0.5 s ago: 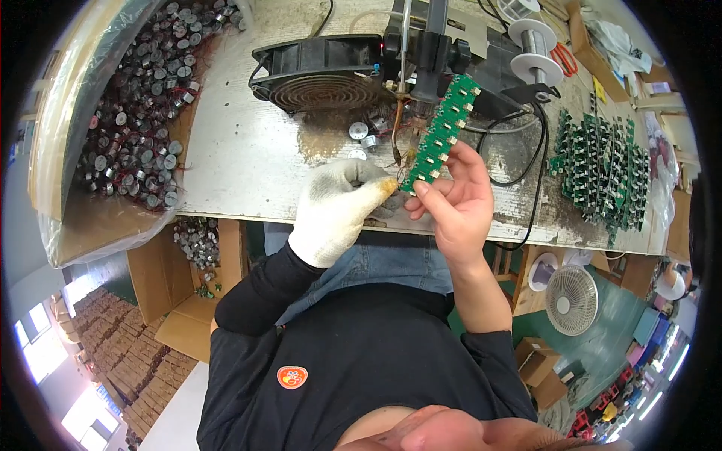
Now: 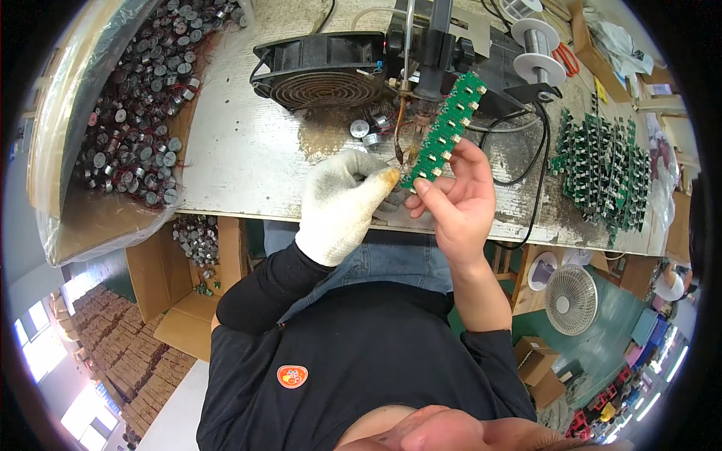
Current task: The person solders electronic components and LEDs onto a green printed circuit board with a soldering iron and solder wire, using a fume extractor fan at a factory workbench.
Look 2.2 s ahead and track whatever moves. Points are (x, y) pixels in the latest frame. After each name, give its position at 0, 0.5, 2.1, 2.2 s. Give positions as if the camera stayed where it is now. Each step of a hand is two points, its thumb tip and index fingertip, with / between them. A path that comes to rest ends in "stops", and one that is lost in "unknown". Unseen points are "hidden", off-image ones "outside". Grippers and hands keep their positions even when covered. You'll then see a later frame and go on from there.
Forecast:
left hand: (389, 172)/(389, 180) (389, 174)/(388, 181) (510, 152)/(514, 152) (511, 152)/(514, 154)

